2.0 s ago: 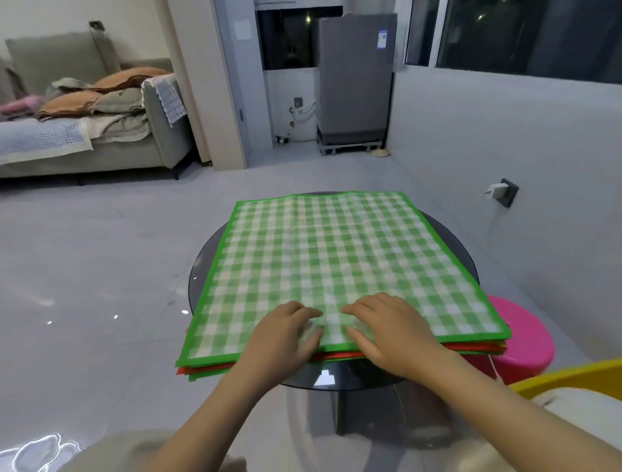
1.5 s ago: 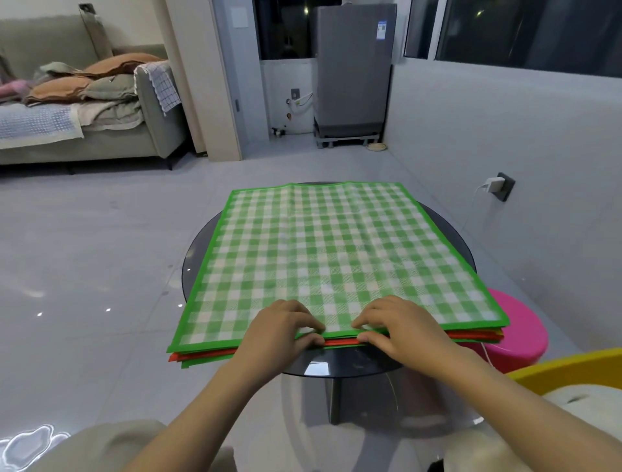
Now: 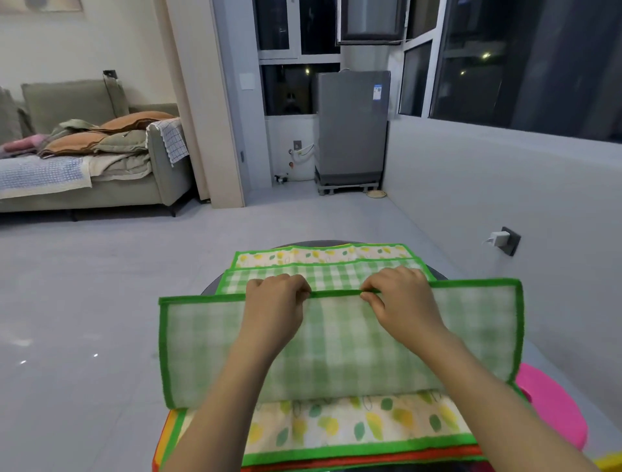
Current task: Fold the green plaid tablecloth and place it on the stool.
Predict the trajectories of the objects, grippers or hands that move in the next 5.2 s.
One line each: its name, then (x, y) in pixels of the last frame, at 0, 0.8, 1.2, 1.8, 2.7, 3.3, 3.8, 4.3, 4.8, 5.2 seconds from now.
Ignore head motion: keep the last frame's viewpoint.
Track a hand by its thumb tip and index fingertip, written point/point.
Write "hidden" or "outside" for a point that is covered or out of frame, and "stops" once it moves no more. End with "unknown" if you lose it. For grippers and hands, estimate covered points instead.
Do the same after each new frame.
green plaid tablecloth: (335, 311) (330, 326) (334, 328) (334, 328) (334, 328) (334, 328) (333, 339) (337, 342) (349, 377) (343, 372)
left hand: (301, 284)/(307, 282) (324, 331)/(319, 320) (327, 346)/(318, 317) (327, 346)/(319, 318) (265, 349)/(261, 322) (298, 269)/(297, 264) (300, 268)/(295, 267) (299, 259)/(291, 257) (301, 366)/(294, 365) (297, 422)/(293, 414)
right hand: (362, 290)/(363, 291) (343, 316)/(336, 301) (363, 341)/(361, 315) (399, 332)/(401, 307) (342, 343)/(343, 316) (350, 269)/(347, 257) (353, 266)/(355, 264) (370, 250)/(373, 249) (399, 349)/(408, 351) (403, 407)/(414, 407)

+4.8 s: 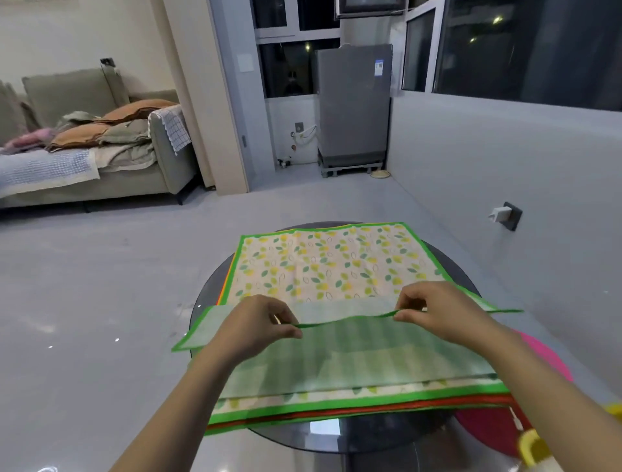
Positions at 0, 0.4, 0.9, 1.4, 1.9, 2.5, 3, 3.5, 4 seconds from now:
left hand: (303, 334)/(297, 332) (302, 382)/(297, 376) (325, 332)/(323, 336) (341, 320)/(337, 294) (340, 322)/(338, 294) (327, 317)/(326, 292) (252, 322)/(249, 301) (260, 317)/(244, 302) (219, 314)/(211, 319)
right hand: (391, 317)/(399, 318) (396, 367)/(405, 367) (379, 353)/(381, 347) (345, 317)/(343, 294) (413, 301)/(421, 281) (340, 315)/(339, 292) (338, 318)/(338, 294) (285, 353)/(285, 317) (282, 373)/(284, 319)

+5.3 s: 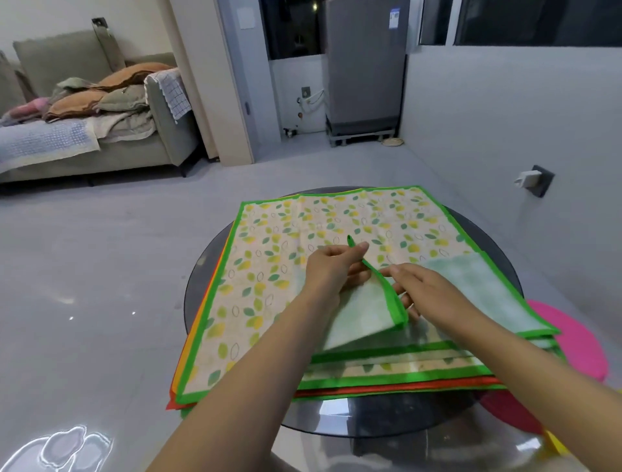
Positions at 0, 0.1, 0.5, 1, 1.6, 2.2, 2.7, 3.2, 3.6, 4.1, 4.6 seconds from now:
green plaid tablecloth: (413, 307) (408, 304) (412, 305) (403, 305) (410, 294) (408, 285) (408, 285) (407, 288) (406, 288) (408, 283) (419, 315)
left hand: (371, 245)/(358, 253) (378, 250)/(360, 257) (381, 253)/(371, 265) (353, 282)/(353, 273) (378, 305)/(370, 278) (383, 304)/(378, 272) (392, 299)/(377, 276) (377, 260)/(367, 265) (372, 256)/(357, 257) (356, 244)/(361, 257) (345, 249)/(363, 271)
right hand: (388, 264)/(375, 270) (386, 274)/(382, 274) (386, 308)/(396, 263) (392, 309)/(383, 289) (411, 279)/(401, 281) (399, 306)/(400, 279) (431, 306)/(441, 279) (437, 274)/(447, 262) (446, 267)/(455, 275) (463, 250)/(454, 260) (473, 252)/(455, 269)

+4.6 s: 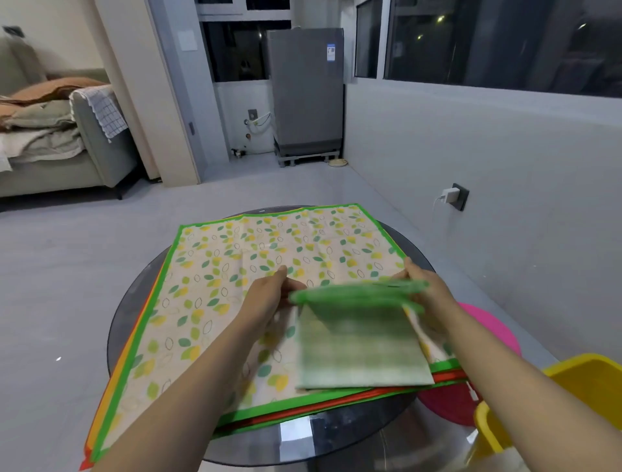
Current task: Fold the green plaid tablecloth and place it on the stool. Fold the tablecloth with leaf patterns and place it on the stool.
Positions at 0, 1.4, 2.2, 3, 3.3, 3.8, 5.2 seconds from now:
green plaid tablecloth: (358, 326) (352, 338) (368, 326) (516, 248) (508, 280) (476, 332) (480, 327)
left hand: (284, 267)/(303, 288) (328, 307)/(320, 280) (324, 286)/(311, 287) (475, 223)/(474, 232) (466, 284)/(460, 271) (451, 340)/(443, 326) (471, 320)/(462, 310)
right hand: (401, 262)/(387, 280) (370, 303)/(377, 275) (408, 274)/(419, 274) (572, 229)/(568, 242) (551, 293)/(551, 278) (512, 355)/(516, 343) (512, 332)/(517, 319)

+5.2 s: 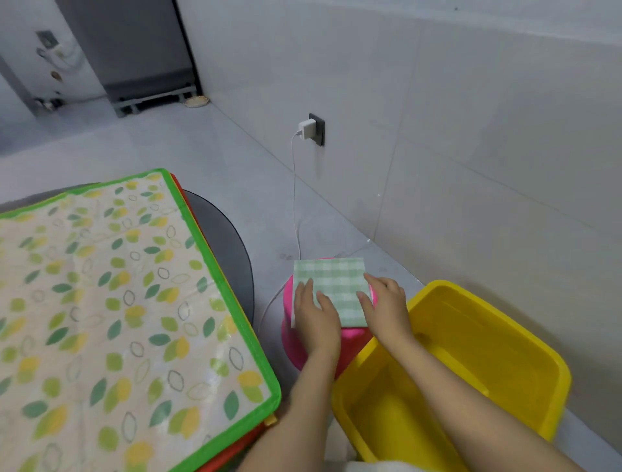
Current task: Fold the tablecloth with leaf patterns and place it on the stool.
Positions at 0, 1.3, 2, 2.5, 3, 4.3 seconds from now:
green plaid tablecloth: (332, 290) (321, 316) stops
leaf-patterned tablecloth: (97, 302) (97, 302) (71, 320) (26, 342) (65, 329) outside
left hand: (316, 293)/(309, 279) outside outside outside outside outside
right hand: (360, 291)/(366, 272) outside outside outside outside (118, 348)/(130, 296)

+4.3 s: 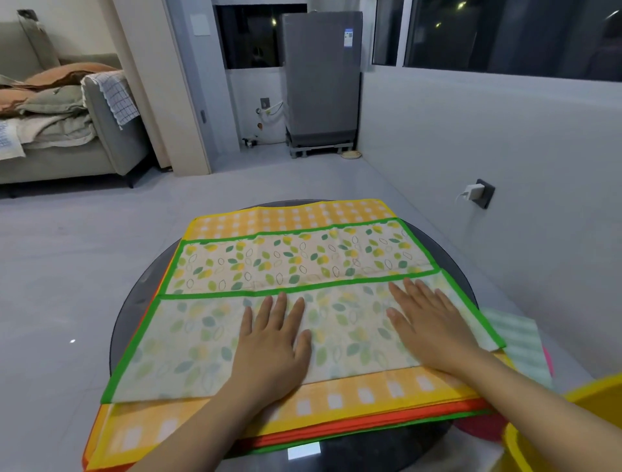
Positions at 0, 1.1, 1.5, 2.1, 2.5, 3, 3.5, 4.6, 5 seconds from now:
leaf-patterned tablecloth: (306, 297) (306, 297) (306, 297) (306, 297) (304, 302) (302, 308) (322, 358) (311, 351) (311, 351)
left hand: (306, 327)/(300, 289) (208, 337)/(209, 299) (227, 319)/(224, 290) (265, 234)/(263, 225) (271, 238)/(264, 227) (259, 223)/(254, 225) (264, 355)/(266, 353) (286, 317)/(287, 293) (300, 325)/(297, 291)
right hand: (391, 305)/(392, 276) (317, 313)/(315, 283) (314, 308)/(312, 278) (323, 233)/(323, 228) (322, 232)/(327, 224) (337, 211)/(343, 214) (369, 341)/(380, 343) (333, 356)/(326, 335) (312, 325)/(310, 291)

